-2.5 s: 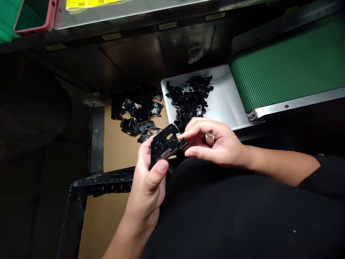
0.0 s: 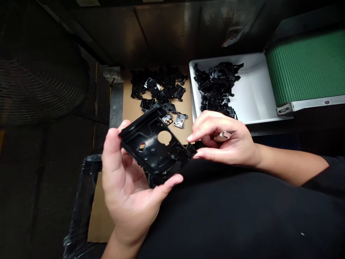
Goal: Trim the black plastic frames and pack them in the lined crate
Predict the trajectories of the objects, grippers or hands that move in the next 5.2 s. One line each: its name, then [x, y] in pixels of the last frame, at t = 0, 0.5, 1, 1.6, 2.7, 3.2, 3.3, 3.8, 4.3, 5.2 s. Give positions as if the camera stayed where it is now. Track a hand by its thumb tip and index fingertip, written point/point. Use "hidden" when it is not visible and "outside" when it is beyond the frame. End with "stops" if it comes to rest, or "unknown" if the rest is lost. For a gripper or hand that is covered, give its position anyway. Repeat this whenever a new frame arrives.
black plastic frame: [155, 146] [104, 164] [51, 191] [117, 180] [138, 182] [136, 180] [135, 180] [136, 179] stops
black plastic frame: [181, 120] [181, 120] [181, 120] [181, 120] [181, 120] [181, 120] [180, 123] [164, 121] [178, 129] [206, 120]
small metal trimming knife: [223, 136] [194, 144] [150, 157] [138, 171] hidden hidden hidden hidden [202, 138] [221, 124]
left hand: [186, 181]/[114, 131] [155, 185]/[76, 148] [126, 203]/[50, 173] [130, 176]/[116, 174] [141, 181]/[138, 179] [140, 178]/[136, 177] [140, 176]/[137, 176] [135, 164]/[133, 161] [167, 129]/[177, 125] [216, 134]/[183, 102]
right hand: [192, 160]/[189, 145] [164, 172]/[160, 158] [128, 186]/[121, 171] [132, 182]/[129, 178] [145, 176]/[148, 175] [175, 135]/[175, 132] [173, 130]/[174, 125] [159, 124]/[164, 124] [178, 107]/[182, 118] [230, 124]/[228, 126]

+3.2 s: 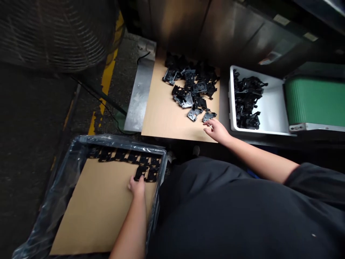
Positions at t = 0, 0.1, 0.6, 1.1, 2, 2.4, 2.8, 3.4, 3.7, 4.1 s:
black plastic frame: [141, 173] [142, 172] [144, 171] [147, 169] stops
black plastic frame: [209, 117] [208, 118] [204, 112] [251, 118] [308, 112] [314, 113] [316, 115] [340, 110] [343, 115] outside
small metal trimming knife: hidden hidden hidden [270, 131] [319, 118] [317, 121] [326, 122] [341, 120] outside outside
left hand: [143, 171]/[137, 170] [145, 169]/[139, 168] [158, 151]/[151, 149] [248, 115]/[242, 116] [314, 125]/[277, 93] [319, 127]/[282, 97] [322, 128]/[283, 98] [344, 138]/[298, 91] [336, 142]/[310, 94] outside/[321, 92]
right hand: [204, 129]/[203, 126] [201, 124]/[201, 119] [200, 113]/[202, 115] [257, 98]/[251, 110] [329, 119]/[317, 122] [329, 123]/[314, 126] [334, 124]/[325, 128] [333, 132]/[331, 118] outside outside

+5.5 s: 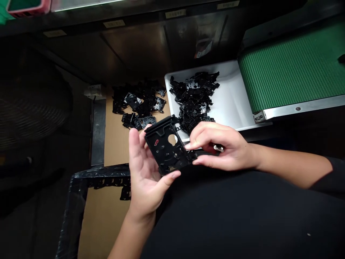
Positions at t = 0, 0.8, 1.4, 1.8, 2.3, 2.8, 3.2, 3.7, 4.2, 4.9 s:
black plastic frame: [168, 147] [166, 152] [138, 154] [93, 177] [31, 217] outside outside [111, 202] [119, 193] [115, 194]
black plastic frame: [163, 134] [163, 134] [163, 134] [163, 134] [163, 134] [163, 134] [163, 134] [163, 134] [163, 134] [149, 144]
small metal trimming knife: [218, 147] [219, 142] [203, 140] [173, 153] [127, 179] [82, 201] [62, 217] [112, 200] hidden hidden
left hand: [181, 169]/[134, 130] [185, 173]/[165, 165] [172, 183]/[100, 140] [144, 195]/[55, 162] [111, 218]/[1, 197] [79, 235]/outside [33, 247]/[31, 206] [114, 197]/[111, 198] [123, 191]/[117, 191] [132, 169]/[135, 165]
right hand: [195, 165]/[189, 153] [197, 161]/[190, 151] [178, 165]/[173, 151] [148, 181]/[141, 167] [103, 213]/[93, 196] [63, 235]/[50, 220] [52, 239]/[38, 232] [106, 212]/[108, 207] [142, 170]/[143, 165] [152, 144]/[157, 143]

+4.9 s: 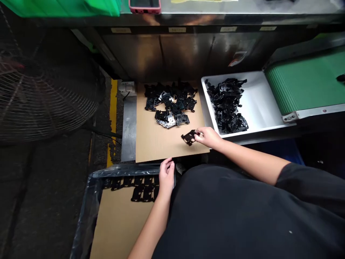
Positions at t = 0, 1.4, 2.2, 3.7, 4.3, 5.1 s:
black plastic frame: [189, 137] [250, 112] [265, 114] [203, 150] [191, 147] [216, 134]
small metal trimming knife: hidden [259, 116] [267, 121] hidden [236, 142] [250, 119]
left hand: [172, 161]/[171, 158] [259, 121]/[228, 99] [272, 126]/[244, 101] [211, 171]/[172, 133] [187, 163]/[165, 129] [221, 162]/[187, 116]
right hand: [192, 137]/[195, 137] [267, 116]/[260, 119] [276, 121]/[269, 124] [233, 135]/[223, 137] [213, 164]/[211, 144] [232, 133]/[222, 110]

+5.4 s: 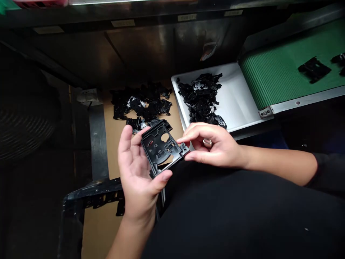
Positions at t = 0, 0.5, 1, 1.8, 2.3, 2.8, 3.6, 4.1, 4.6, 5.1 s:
black plastic frame: [163, 147] [185, 127] [190, 126] [181, 129] [164, 145] [159, 151] [149, 166] [150, 168] [140, 179] [131, 190]
small metal trimming knife: [207, 142] [215, 118] [224, 119] [226, 127] [189, 131] [177, 139] [203, 146] [211, 150] [209, 157] [205, 165]
left hand: [173, 165]/[132, 126] [172, 123]/[169, 118] [183, 128]/[173, 116] [198, 153]/[160, 109] [189, 168]/[140, 134] [183, 168]/[134, 152] [192, 208]/[105, 159] [186, 214]/[105, 156] [185, 220]/[86, 183] [177, 230]/[73, 191]
right hand: [186, 163]/[180, 149] [194, 133]/[199, 128] [204, 134]/[204, 126] [206, 147]/[200, 133] [172, 153]/[155, 112] [163, 162]/[145, 126] [184, 171]/[173, 153] [188, 174]/[177, 166] [183, 188]/[176, 173] [177, 202]/[170, 186]

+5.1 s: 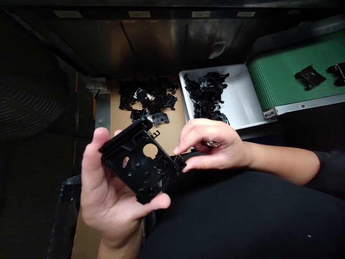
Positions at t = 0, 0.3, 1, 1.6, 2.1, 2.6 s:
black plastic frame: [140, 161] [134, 170] [124, 185] [111, 198] [96, 214] [89, 222]
small metal trimming knife: [212, 144] [208, 151] [201, 159] [189, 169] [177, 180] [169, 187]
left hand: [178, 209]/[90, 149] [176, 213]/[80, 162] [165, 214]/[62, 181] [153, 223]/[41, 201] [143, 243]/[18, 225] [140, 245]/[7, 245]
right hand: [183, 176]/[177, 160] [178, 183]/[173, 168] [170, 196]/[164, 180] [159, 208]/[151, 191] [148, 219]/[137, 203] [141, 226]/[131, 210]

